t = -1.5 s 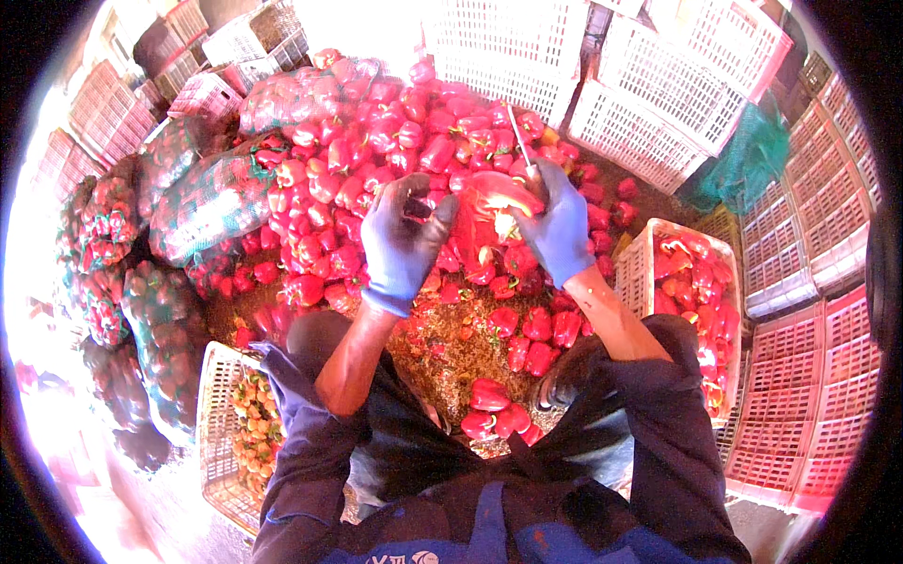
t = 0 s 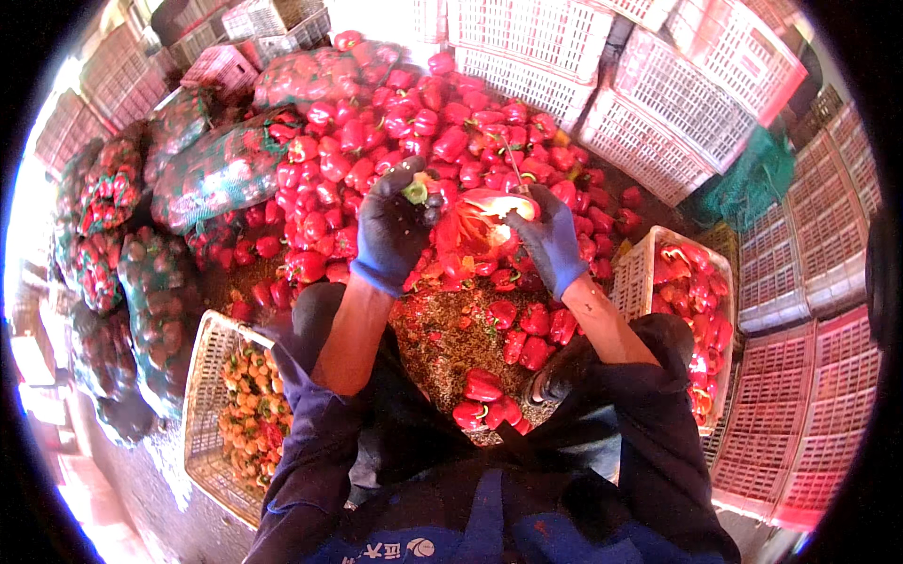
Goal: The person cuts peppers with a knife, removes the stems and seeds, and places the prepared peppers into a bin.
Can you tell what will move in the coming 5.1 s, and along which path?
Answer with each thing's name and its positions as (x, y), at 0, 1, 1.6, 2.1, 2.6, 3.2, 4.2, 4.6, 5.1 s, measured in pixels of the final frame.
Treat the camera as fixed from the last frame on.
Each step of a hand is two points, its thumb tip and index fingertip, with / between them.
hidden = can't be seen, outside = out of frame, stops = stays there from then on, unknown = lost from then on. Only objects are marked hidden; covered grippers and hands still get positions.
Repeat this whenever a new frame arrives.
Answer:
curved knife with wooden handle: (518, 176) (701, 374) (725, 374) (732, 367) (748, 373) (648, 219) (550, 196) (560, 187) (512, 224)
red bell pepper: (483, 223) (681, 401) (684, 404) (684, 404) (684, 404) hidden hidden hidden hidden
large red bell pepper: (481, 384) (481, 384) (481, 384) (481, 384) (481, 384) (484, 387) (518, 189) (524, 208) (481, 198)
pepper stem with core: (416, 189) (387, 187) (409, 190) (437, 179) (215, 394) hidden hidden hidden hidden
left hand: (398, 175)/(418, 166) (379, 193)/(386, 175) (401, 190)/(411, 171) (420, 173)/(432, 160) (221, 389)/(213, 374) (489, 375)/(495, 359) (519, 207)/(494, 160) (522, 232)/(503, 176) (493, 223)/(448, 167)
right hand: (506, 214)/(514, 196) (697, 396)/(714, 381) (706, 386)/(715, 390) (704, 388)/(707, 388) (741, 367)/(744, 363) (656, 185)/(649, 184) (553, 227)/(542, 226) (557, 222)/(553, 217) (522, 261)/(523, 251)

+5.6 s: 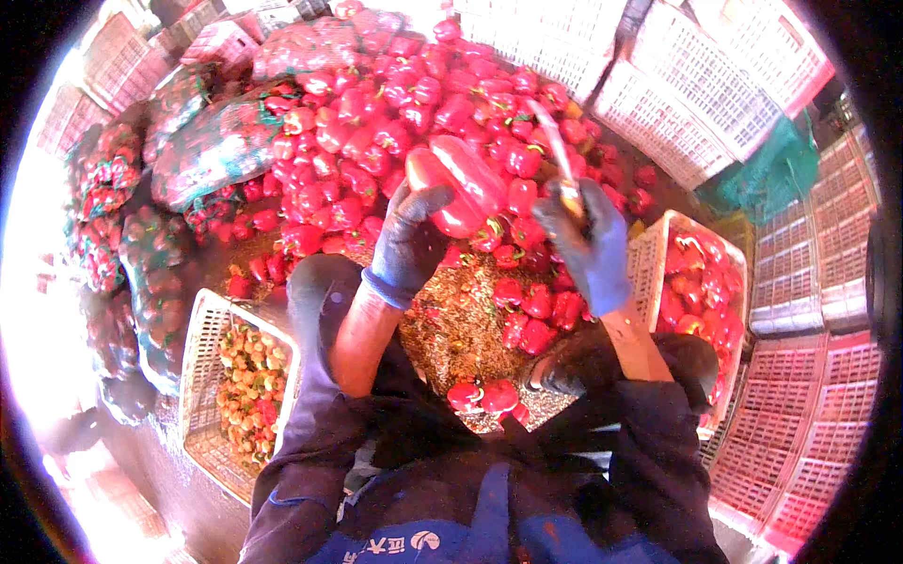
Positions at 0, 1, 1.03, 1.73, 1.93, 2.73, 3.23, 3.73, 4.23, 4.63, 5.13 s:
curved knife with wooden handle: (562, 162) (574, 176) (571, 174) (566, 180) (564, 183) (559, 189) (606, 167) (706, 176) (789, 363) (727, 415) (720, 364)
large red bell pepper: (456, 185) (532, 203) (531, 208) (527, 218) (526, 222) (534, 225) (554, 208) (663, 199) (772, 378) (709, 417) hidden
pepper stem with core: hidden hidden hidden hidden hidden hidden (493, 243) (454, 210) (405, 194) (394, 192) (273, 219)
left hand: (439, 191)/(450, 157) (500, 211)/(509, 229) (502, 215)/(514, 237) (508, 236)/(501, 225) (488, 218)/(467, 195) (517, 252)/(515, 237) (494, 211)/(512, 196) (448, 198)/(461, 194) (403, 185)/(419, 185) (395, 192)/(402, 172) (253, 199)/(270, 190)
right hand: (535, 208)/(552, 199) (548, 220)/(557, 199) (546, 221)/(558, 201) (544, 229)/(557, 213) (552, 227)/(551, 205) (514, 248)/(552, 193) (562, 201)/(571, 177) (651, 188)/(678, 173) (762, 382)/(788, 377) (713, 416)/(726, 415) (722, 403)/(725, 404)

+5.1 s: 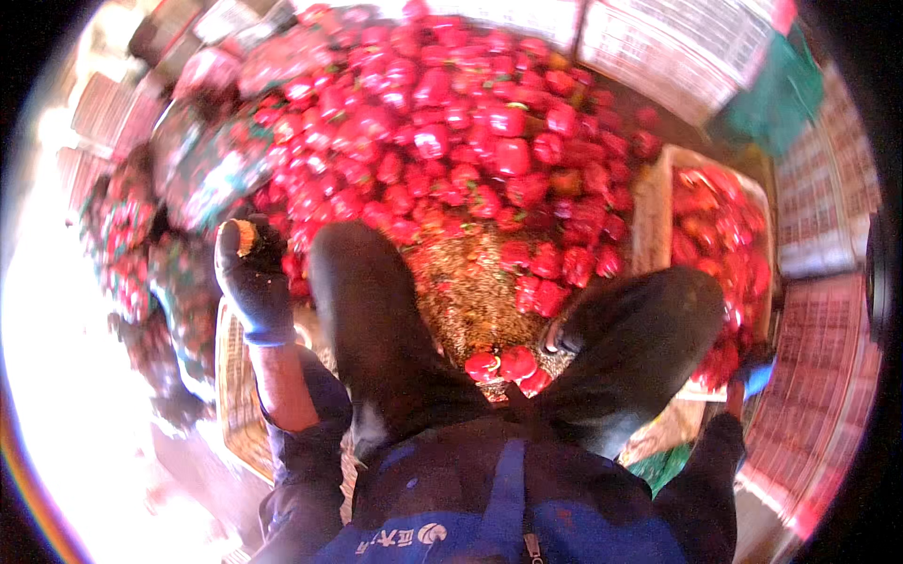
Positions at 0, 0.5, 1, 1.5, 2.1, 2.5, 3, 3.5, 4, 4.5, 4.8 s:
curved knife with wooden handle: (742, 302) (697, 216) (603, 105) (499, 141) (415, 149) (440, 169) (450, 125) (511, 124) (493, 132) (490, 123) (592, 83)
red bell pepper: hidden hidden hidden (333, 217) (363, 143) (371, 122) (402, 155) (429, 173) (440, 165) (414, 161) (408, 167)
left hand: (223, 225)/(237, 213) (272, 401)/(267, 400) (336, 221)/(327, 202) (345, 219)/(342, 206) (384, 173)/(348, 120) (369, 133)/(365, 105) (395, 169)/(398, 124) (375, 178)/(415, 141) (425, 150)/(435, 158) (404, 150)/(405, 146) (399, 170)/(407, 113)
right hand: (756, 346)/(760, 347) (796, 269)/(794, 260) (592, 136)/(589, 118) (487, 168)/(489, 162) (407, 190)/(420, 141) (441, 202)/(453, 157) (425, 177)/(451, 123) (473, 178)/(478, 132) (459, 182)/(472, 139) (463, 182)/(472, 138) (547, 108)/(563, 97)

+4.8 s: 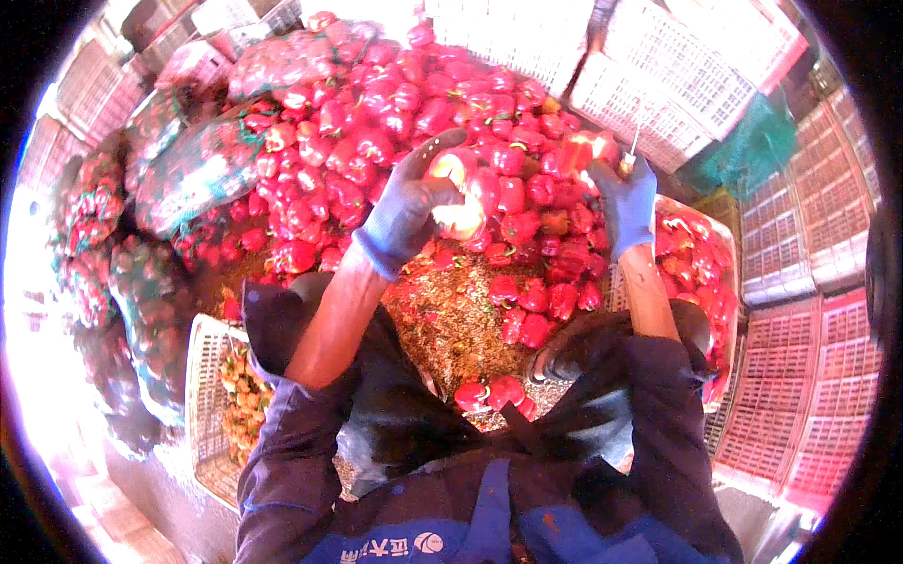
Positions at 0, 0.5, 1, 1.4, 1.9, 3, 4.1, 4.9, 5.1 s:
curved knife with wooden handle: (632, 145) (528, 165) (566, 165) (577, 158) (634, 166) hidden (754, 316) (646, 180) (612, 169)
red bell pepper: (463, 193) (483, 198) (506, 195) (514, 185) (570, 176) hidden hidden hidden hidden
pepper stem with core: hidden hidden hidden (468, 193) (399, 148) (364, 166) hidden hidden hidden
left hand: (458, 195)/(465, 139) (478, 214)/(472, 158) (497, 230)/(481, 169) (496, 206)/(481, 183) (384, 131)/(402, 135) (369, 150)/(373, 143) (235, 380)/(232, 372) (314, 269)/(296, 257) (343, 281)/(320, 271)
right hand: (591, 160)/(603, 152) (480, 225)/(508, 165) (526, 202)/(554, 158) (541, 194)/(572, 155) (581, 185)/(610, 162) (737, 341)/(741, 340) (740, 346)/(745, 337) (642, 179)/(627, 166) (604, 171)/(585, 164)

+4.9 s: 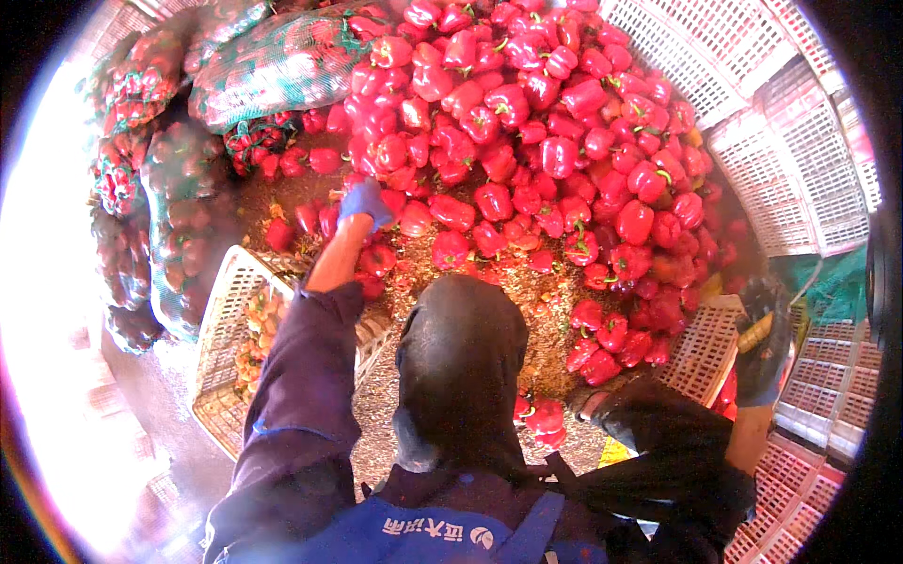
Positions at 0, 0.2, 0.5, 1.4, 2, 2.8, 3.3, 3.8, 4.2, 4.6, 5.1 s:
curved knife with wooden handle: (783, 307) (774, 293) (778, 303) (718, 287) (705, 292) (773, 289) (750, 285) (753, 279) (770, 285) (753, 284) (750, 257)
orange-red bell pepper: (415, 219) (418, 232) (443, 229) (687, 212) (718, 235) (712, 317) (698, 279) (679, 266) (689, 265) (682, 274) (704, 270)
left hand: (391, 216)/(373, 194) (420, 239)/(395, 217) (438, 281)/(419, 263) (685, 271)/(669, 170) (712, 253)/(703, 191) (703, 309)/(709, 275) (688, 274)/(670, 265) (638, 218)/(631, 171) (619, 193)/(622, 133) (655, 260)/(648, 205) (666, 299)/(704, 224)
right hand: (783, 307)/(773, 279) (769, 293)/(752, 266) (773, 290)/(751, 267) (704, 326)/(694, 298) (695, 326)/(676, 315) (731, 325)/(734, 272) (703, 304)/(736, 283) (702, 314)/(728, 282) (737, 311)/(746, 288) (710, 306)/(739, 272) (700, 275)/(738, 247)

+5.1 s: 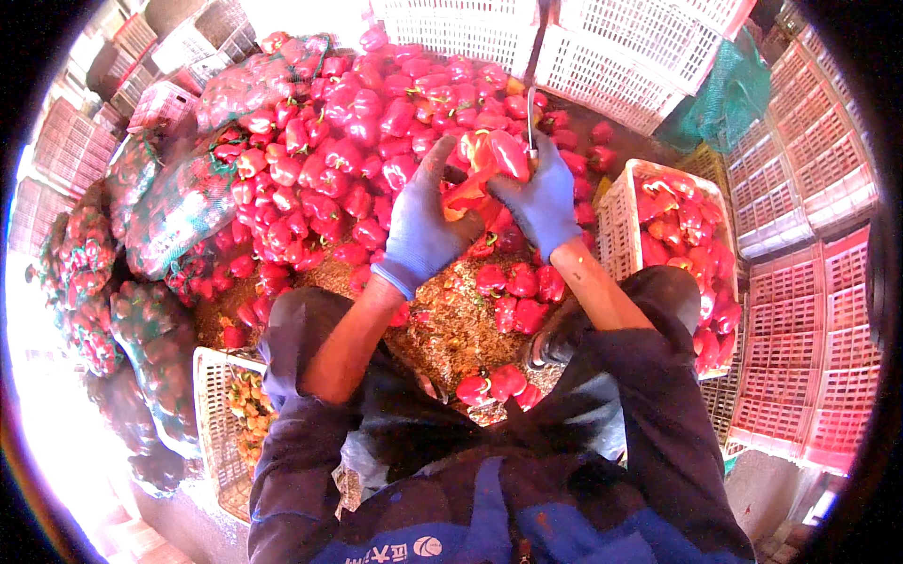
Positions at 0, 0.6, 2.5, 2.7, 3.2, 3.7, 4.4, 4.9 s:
curved knife with wooden handle: (532, 134) (560, 133) (759, 235) (750, 219) (721, 175) (671, 119) (516, 134) (396, 117)
orange-red bell pepper: (487, 172) (509, 164) hidden hidden hidden hidden hidden hidden
orange-red bell pepper: hidden hidden hidden hidden hidden hidden (312, 240) (341, 148)
pepper stem with core: hidden hidden (418, 215) (401, 192) hidden hidden hidden hidden
left hand: (467, 213)/(451, 142) (472, 190)/(448, 143) (432, 183)/(433, 167) (404, 173)/(407, 153) (231, 398)/(225, 395) (321, 272)/(303, 245) (317, 242)/(314, 234) (367, 176)/(322, 145)
right hand: (490, 178)/(520, 136) (512, 167)/(542, 132) (745, 236)/(754, 240) (706, 236)/(712, 235) (725, 214)/(729, 218) (658, 119)/(652, 101) (507, 146)/(502, 143) (385, 156)/(374, 126)

